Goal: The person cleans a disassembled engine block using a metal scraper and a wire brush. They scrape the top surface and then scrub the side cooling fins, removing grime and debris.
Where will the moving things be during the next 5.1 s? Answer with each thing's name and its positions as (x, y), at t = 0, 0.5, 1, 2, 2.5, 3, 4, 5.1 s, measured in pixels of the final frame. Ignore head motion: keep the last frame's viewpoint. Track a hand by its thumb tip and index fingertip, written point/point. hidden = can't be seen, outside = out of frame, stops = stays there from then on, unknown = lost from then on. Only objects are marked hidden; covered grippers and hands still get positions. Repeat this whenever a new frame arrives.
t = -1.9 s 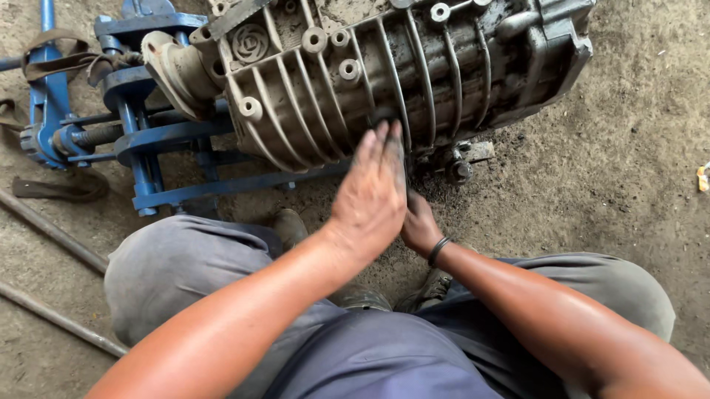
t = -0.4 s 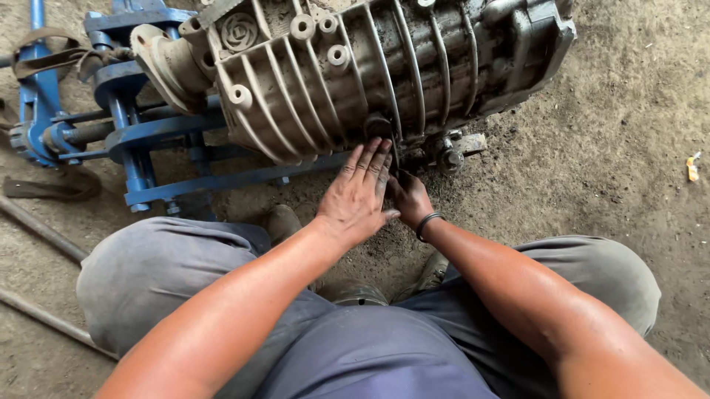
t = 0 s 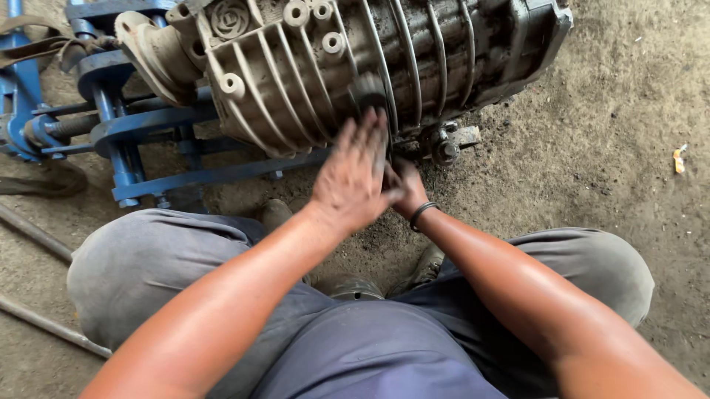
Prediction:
black wire brush: (377, 124) (379, 157) (394, 142) (393, 158) (360, 131) (366, 145) (365, 127) (338, 126)
left hand: (405, 191)/(379, 127) (397, 233)/(381, 174) (400, 182)/(382, 144) (388, 147)/(371, 169) (360, 107)/(313, 47) (347, 123)/(324, 15) (364, 118)/(323, 3) (361, 126)/outside
right hand: (381, 160)/(380, 163) (384, 210)/(385, 208) (398, 185)/(403, 171) (384, 190)/(392, 194) (349, 164)/(353, 168) (354, 172)/(359, 172) (353, 169)/(358, 166) (339, 165)/(347, 163)

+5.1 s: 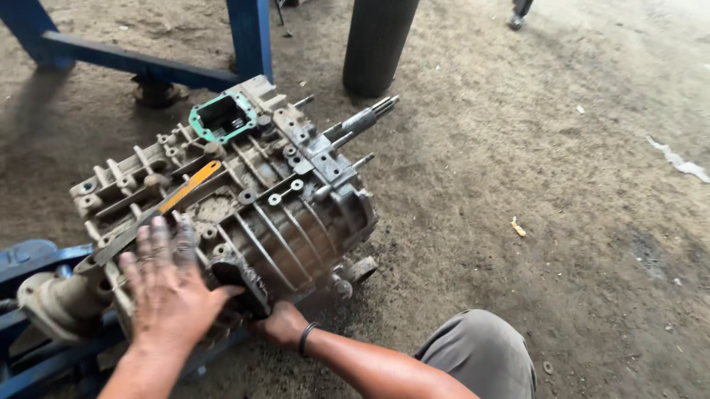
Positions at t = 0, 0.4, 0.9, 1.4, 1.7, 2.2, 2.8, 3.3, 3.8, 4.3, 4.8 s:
black wire brush: (244, 290) (234, 284) (254, 301) (259, 291) (266, 289) (257, 271) (266, 291) (260, 291) (258, 288) (255, 267) (244, 263)
left hand: (245, 293)/(190, 217) (241, 290)/(180, 216) (251, 309)/(204, 234) (251, 301)/(183, 233) (254, 296)/(183, 229) (243, 284)/(162, 222) (248, 295)/(168, 231) (249, 295)/(169, 238) (241, 291)/(149, 234) (243, 281)/(153, 231) (241, 283)/(167, 226)
right hand: (253, 325)/(262, 320) (249, 327)/(265, 324) (262, 328)/(266, 310) (267, 321)/(274, 320) (264, 320)/(272, 312) (264, 309)/(272, 308) (265, 314)/(269, 307) (263, 317)/(269, 307) (256, 314)/(267, 313) (265, 313)/(268, 311) (256, 308)/(262, 310)

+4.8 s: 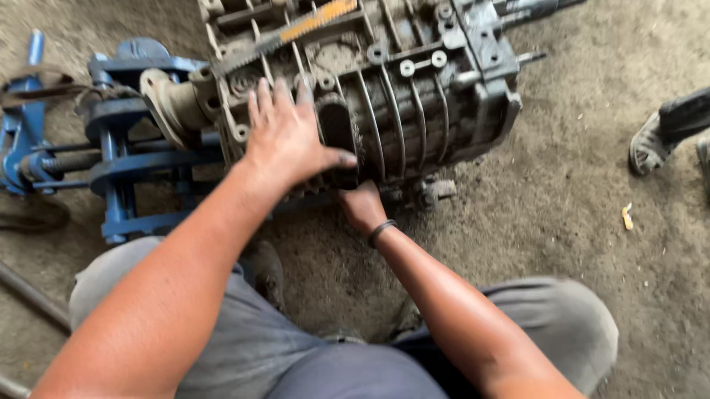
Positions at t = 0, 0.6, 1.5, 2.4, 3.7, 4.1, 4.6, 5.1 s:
black wire brush: (339, 146) (358, 199) (360, 164) (515, 75) (457, 95) (449, 105) (432, 111) (442, 88)
left hand: (351, 165)/(294, 77) (337, 110)/(306, 106) (324, 81)/(291, 122) (327, 132)/(315, 130) (341, 182)/(343, 174) (363, 212)/(360, 200) (386, 201)/(370, 187) (360, 140)/(345, 113)
right hand: (340, 194)/(343, 198) (349, 216)/(357, 226) (343, 200)/(349, 205) (453, 133)/(461, 138) (437, 156)/(447, 152) (437, 159)/(445, 156) (428, 165)/(434, 149) (431, 148)/(440, 136)

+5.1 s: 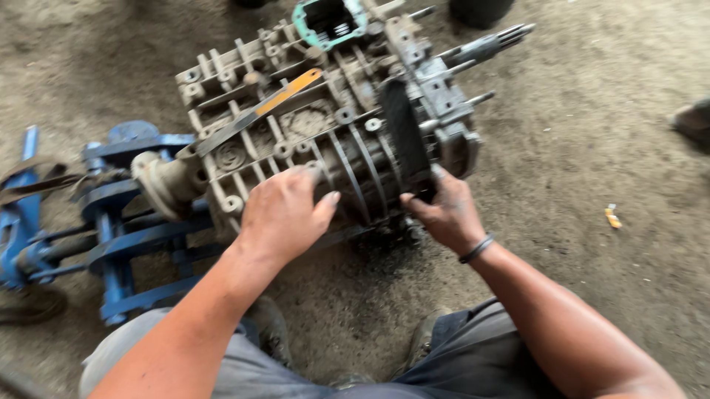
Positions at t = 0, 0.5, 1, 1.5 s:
black wire brush: (407, 139) (398, 142) (454, 115) (435, 122)
left hand: (334, 198)/(318, 173) (334, 202)/(318, 187) (334, 205)/(320, 194) (331, 200)/(312, 181)
right hand: (404, 195)/(411, 182) (402, 195)/(410, 180) (434, 172)/(443, 165) (420, 176)/(433, 163)

